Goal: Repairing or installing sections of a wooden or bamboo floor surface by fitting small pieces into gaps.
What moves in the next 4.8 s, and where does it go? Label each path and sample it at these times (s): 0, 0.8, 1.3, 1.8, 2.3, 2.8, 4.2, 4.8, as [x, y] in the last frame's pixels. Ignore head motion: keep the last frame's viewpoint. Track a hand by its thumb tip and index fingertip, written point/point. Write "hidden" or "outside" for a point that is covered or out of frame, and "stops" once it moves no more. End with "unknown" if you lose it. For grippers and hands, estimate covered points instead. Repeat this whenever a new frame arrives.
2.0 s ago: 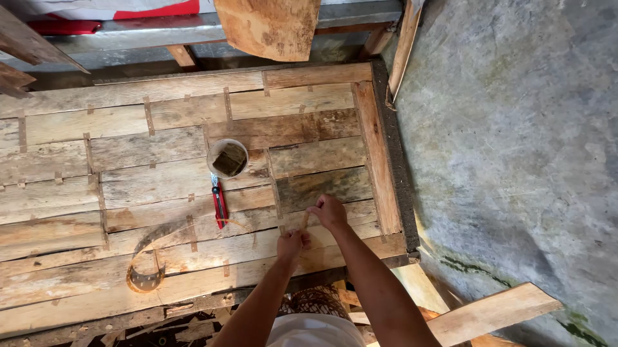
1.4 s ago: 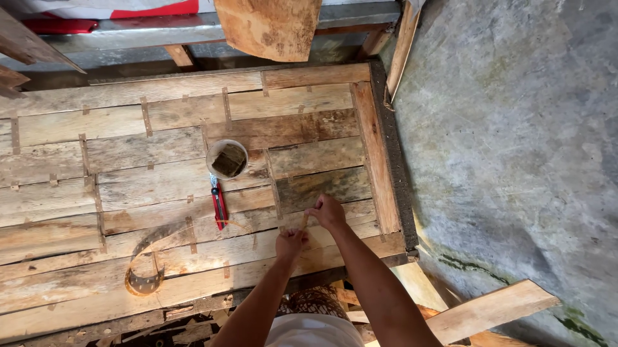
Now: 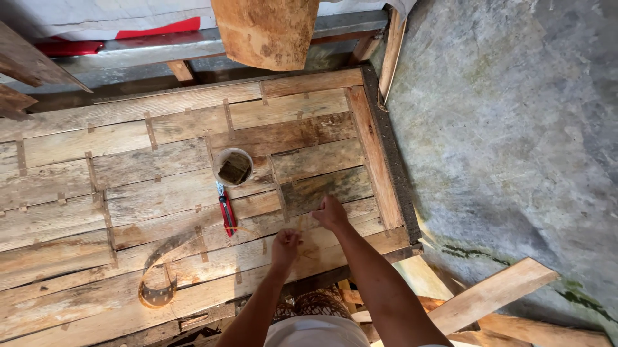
short brown tape strip: [298, 227] [285, 230] [290, 221] [332, 212] [352, 205] [353, 202] [353, 203] [358, 201]
left hand: [297, 232]/[297, 235] [281, 238]/[284, 242] [286, 228]/[288, 233] [328, 218]/[330, 223] [352, 209]/[352, 214] [348, 208]/[353, 213] [352, 207]/[355, 211] [366, 204]/[363, 206]
right hand: [311, 215]/[324, 208] [312, 207]/[325, 207] [311, 206]/[323, 208] [350, 204]/[349, 204] [370, 201]/[369, 202] [354, 191]/[359, 190] [352, 196]/[363, 191] [351, 197]/[361, 191]

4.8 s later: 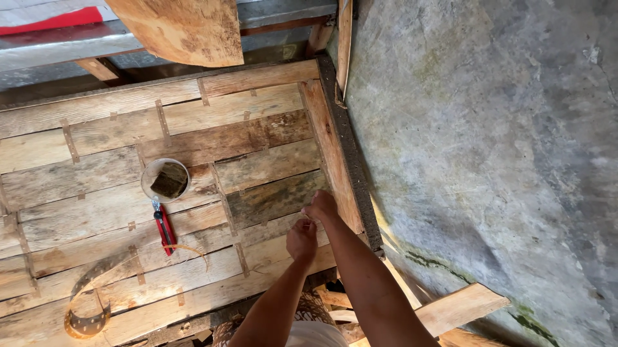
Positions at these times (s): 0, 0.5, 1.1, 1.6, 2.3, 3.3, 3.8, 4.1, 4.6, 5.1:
short brown tape strip: [308, 217] [307, 220] [264, 233] [265, 241] [267, 251] [271, 253] [269, 258] [269, 257] [291, 242] [290, 236]
left hand: [313, 223]/[311, 224] [313, 231]/[312, 230] [270, 241]/[267, 238] [272, 260]/[270, 243] [269, 257]/[266, 252] [267, 259]/[263, 261] [263, 259]/[260, 263] [259, 249]/[264, 255] [271, 260]/[273, 251] [276, 270]/[277, 245]
right hand: [302, 212]/[314, 203] [303, 211]/[315, 204] [303, 212]/[316, 205] [305, 217]/[310, 210] [296, 250]/[296, 237] [276, 255]/[277, 246] [273, 259]/[275, 260] [272, 260]/[275, 260] [299, 241]/[302, 241] [296, 234]/[301, 235]

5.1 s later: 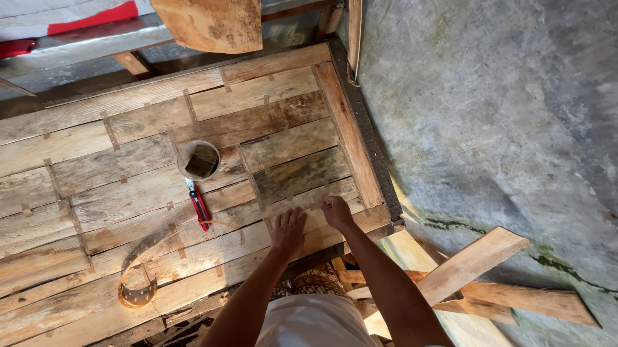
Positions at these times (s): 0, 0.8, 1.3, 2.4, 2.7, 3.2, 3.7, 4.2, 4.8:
left hand: [304, 235]/[304, 212] [309, 235]/[310, 205] [304, 232]/[310, 205] [306, 241]/[309, 214] [305, 240]/[305, 214] [306, 244]/[306, 213] [306, 242]/[306, 214] [306, 237]/[305, 215] [263, 224]/[264, 218]
right hand: [319, 204]/[323, 205] [320, 203]/[324, 203] [317, 203]/[324, 204] [319, 200]/[332, 201] [314, 201]/[331, 200] [309, 205]/[330, 194] [318, 197]/[333, 197] [315, 199]/[332, 197] [319, 196]/[327, 195]

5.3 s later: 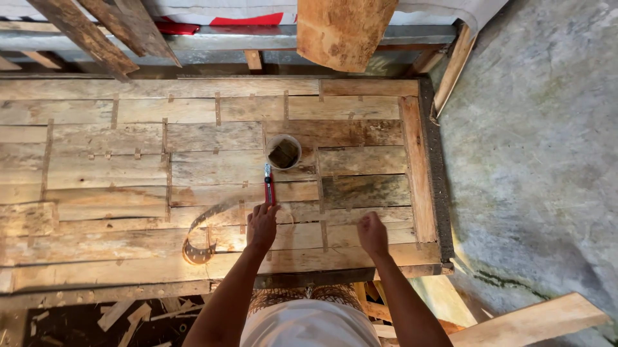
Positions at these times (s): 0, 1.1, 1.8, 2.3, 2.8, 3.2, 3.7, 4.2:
curled perforated brown tape: [199, 248] [212, 241] [215, 239] [218, 240] stops
short brown tape strip: hidden hidden hidden hidden hidden [284, 226] [285, 204] [289, 169]
left hand: [275, 219]/[278, 206] [272, 232]/[273, 230] [277, 235]/[278, 232] [276, 230]/[277, 228] [276, 228]/[276, 226] [254, 220]/[250, 194] [282, 209]/[281, 206] [281, 177]/[285, 186]
right hand: [358, 219]/[365, 218] [289, 229]/[289, 224] [283, 231]/[289, 223] [279, 231]/[282, 229] [280, 227]/[284, 227] [290, 225]/[296, 222] [291, 202]/[294, 200] [295, 162]/[302, 156]

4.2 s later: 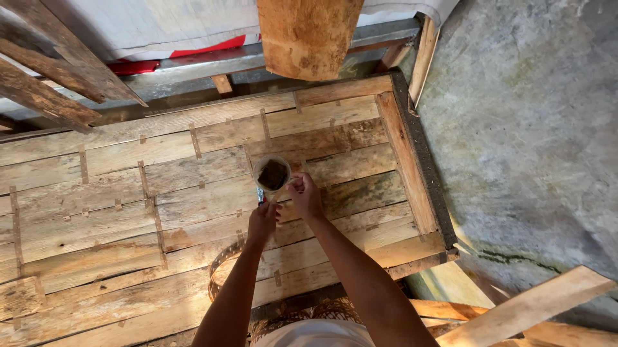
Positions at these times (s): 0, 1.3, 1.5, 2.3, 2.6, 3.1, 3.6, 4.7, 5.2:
short brown tape strip: [281, 192] [268, 190] [270, 194] [321, 221] [346, 243] [379, 253] [385, 240] [388, 252] [376, 259]
left hand: [274, 201]/[281, 208] [269, 193]/[272, 208] [271, 200]/[276, 215] [315, 231]/[314, 244] [336, 245]/[330, 259] [364, 255]/[362, 260] [368, 235]/[366, 239] [378, 258]/[374, 263] [367, 269]/[362, 277]
right hand: [287, 184]/[292, 176] [268, 178]/[294, 168] [270, 179]/[296, 167] [334, 211]/[335, 210] [361, 234]/[365, 240] [391, 248]/[392, 249] [413, 229]/[407, 227] [402, 243]/[399, 240] [387, 249]/[385, 246]

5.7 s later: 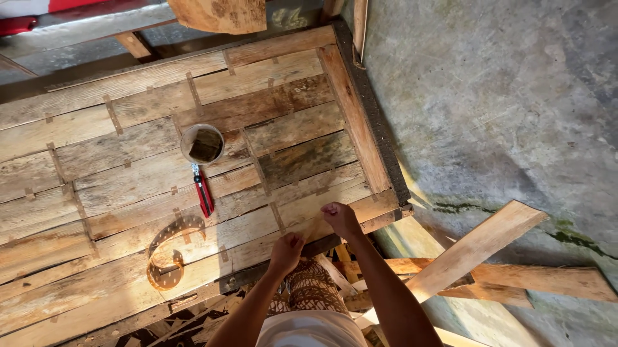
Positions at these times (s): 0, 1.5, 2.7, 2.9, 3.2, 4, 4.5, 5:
short brown tape strip: [313, 225] [326, 218] [329, 212] stops
left hand: [304, 238]/[302, 246] [313, 226]/[312, 230] [317, 216]/[311, 222] stops
right hand: [322, 215]/[322, 211] [343, 211]/[342, 214] [344, 207]/[349, 208] [344, 208]/[349, 209] [344, 207]/[349, 209] [344, 206]/[355, 208] [340, 208]/[355, 208] [335, 212]/[353, 206]

